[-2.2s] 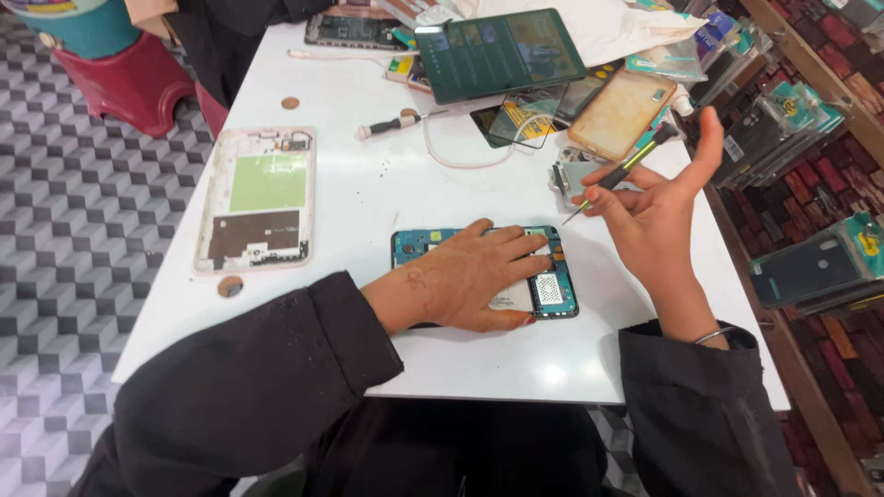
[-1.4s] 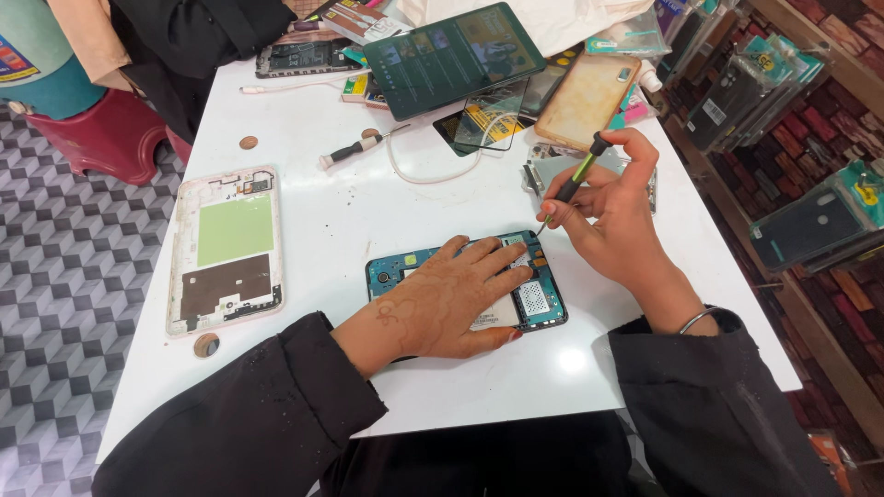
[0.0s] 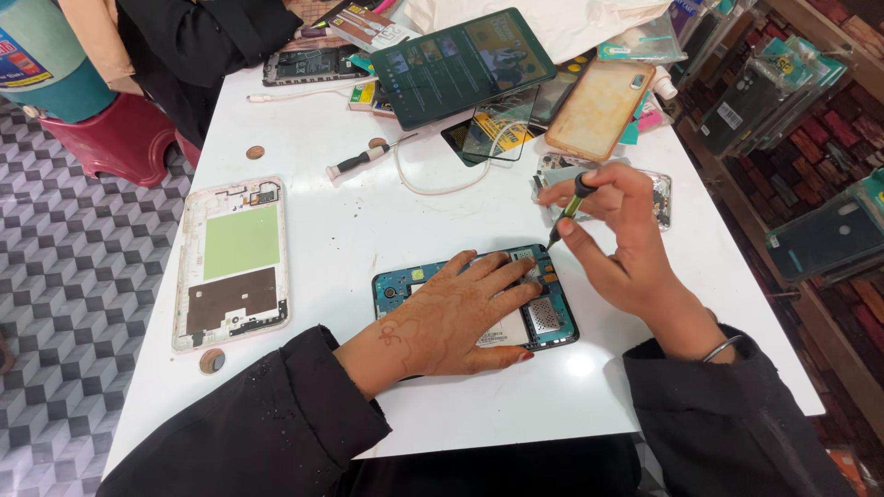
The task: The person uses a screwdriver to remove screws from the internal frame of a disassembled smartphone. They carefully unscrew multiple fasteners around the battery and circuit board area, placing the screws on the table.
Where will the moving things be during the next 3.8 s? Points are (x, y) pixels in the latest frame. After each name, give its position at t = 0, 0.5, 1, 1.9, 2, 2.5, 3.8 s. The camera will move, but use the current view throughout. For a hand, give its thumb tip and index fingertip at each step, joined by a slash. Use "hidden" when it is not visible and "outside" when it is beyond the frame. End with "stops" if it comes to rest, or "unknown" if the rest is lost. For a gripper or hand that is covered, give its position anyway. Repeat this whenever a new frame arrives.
left hand: (527, 359)/(535, 290) (526, 357)/(536, 289) (527, 357)/(535, 288) (374, 215)/(389, 192) (348, 201)/(361, 189) (338, 199)/(349, 203) (420, 219)/(413, 209)
right hand: (564, 224)/(590, 186) (556, 233)/(594, 183) (559, 224)/(594, 180) (541, 239)/(581, 175) (541, 239)/(580, 174) (536, 237)/(571, 177) (548, 231)/(590, 163)

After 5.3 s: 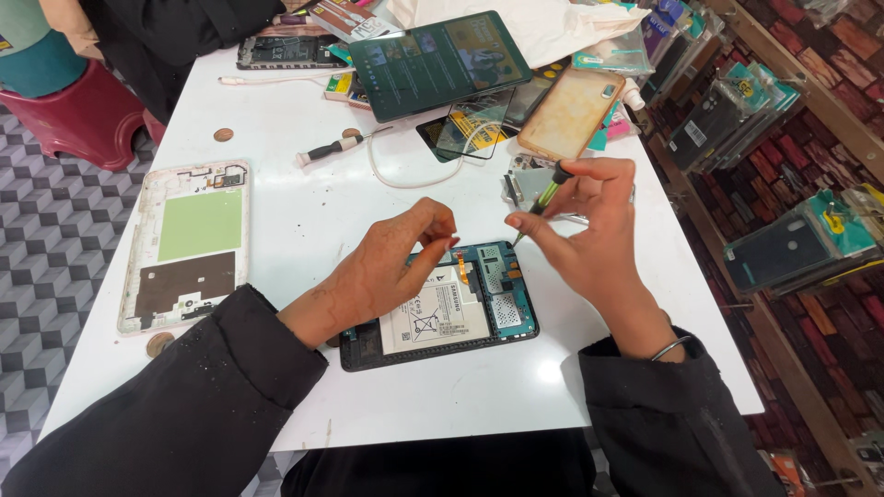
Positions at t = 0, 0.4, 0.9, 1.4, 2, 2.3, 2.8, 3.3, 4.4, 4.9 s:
green and black screwdriver: (544, 197) (539, 194) (537, 207) (515, 246) (505, 254) (509, 229) (517, 234) (509, 229) stops
opened smartphone with exposed battery and blue circuit board: (438, 304) (438, 304) (438, 304) (438, 304) (438, 304) (438, 304) (428, 284) (418, 276) stops
left hand: (447, 244)/(448, 232) (464, 269)/(463, 255) (470, 266)/(466, 256) (466, 261)/(465, 239) (468, 264)/(455, 248) (479, 290)/(467, 260) (468, 330)/(481, 285) (454, 317)/(482, 265) stops
right hand: (520, 213)/(570, 166) (529, 211)/(561, 163) (522, 222)/(534, 181) (484, 261)/(478, 236) (482, 267)/(482, 252) (497, 241)/(497, 227) (518, 241)/(512, 226) (519, 229)/(507, 221) (505, 230)/(498, 218) (509, 231)/(499, 220)

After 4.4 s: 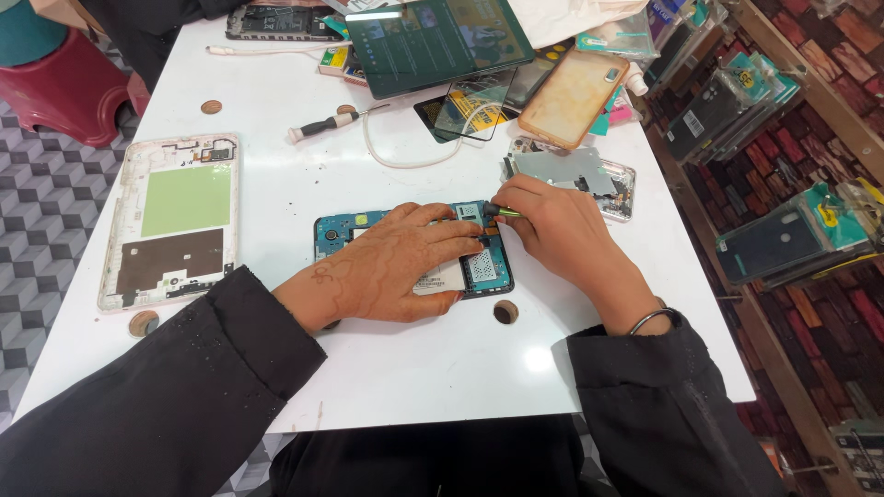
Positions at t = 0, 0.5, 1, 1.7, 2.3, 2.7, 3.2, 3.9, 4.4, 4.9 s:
green and black screwdriver: (504, 211) (505, 213) (509, 209) (519, 175) (532, 163) stops
left hand: (451, 301)/(479, 252) (450, 302)/(477, 253) (449, 303)/(477, 253) (452, 301)/(478, 245) (474, 305)/(483, 242) (475, 304)/(484, 243) (475, 304)/(485, 243) (477, 306)/(482, 241) (378, 212)/(418, 195) (388, 223)/(441, 220)
right hand: (506, 216)/(499, 205) (510, 218)/(499, 206) (506, 214)/(502, 204) (520, 188)/(514, 174) (529, 168)/(567, 130) (523, 173)/(560, 136) (519, 175)/(557, 136) (508, 191)/(554, 134) (511, 184)/(556, 138) (505, 189)/(554, 137)

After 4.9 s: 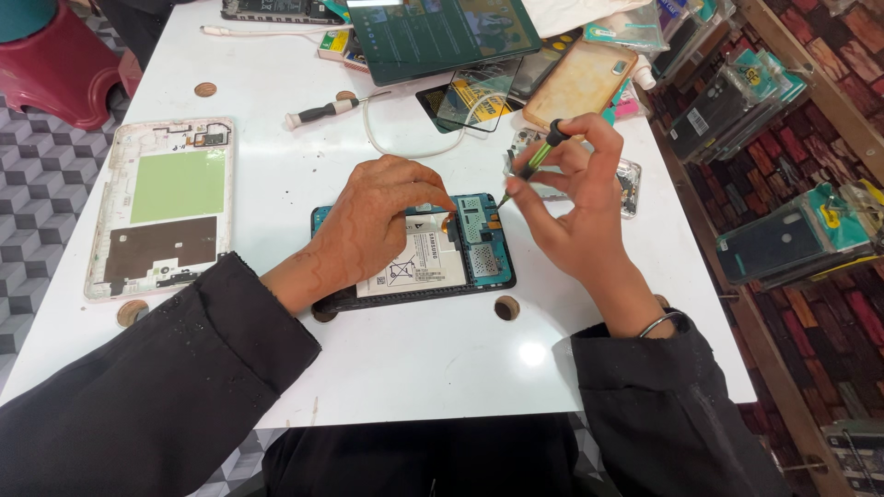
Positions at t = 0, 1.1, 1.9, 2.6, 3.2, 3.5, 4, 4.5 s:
green and black screwdriver: (535, 159) (529, 154) (537, 158) (537, 159) (542, 159) (559, 150) (548, 164) (513, 230)
left hand: (391, 214)/(445, 212) (383, 206)/(420, 217) (300, 162)/(306, 163) (298, 156)/(307, 142) (298, 163)/(305, 161) (311, 151)/(319, 140) (453, 212)/(449, 217) (476, 245)/(471, 239)
right hand: (512, 182)/(565, 129) (510, 184)/(556, 128) (512, 178)/(567, 126) (533, 177)/(569, 126) (537, 173)/(578, 132) (546, 166)/(597, 129) (540, 185)/(568, 126) (478, 242)/(479, 225)

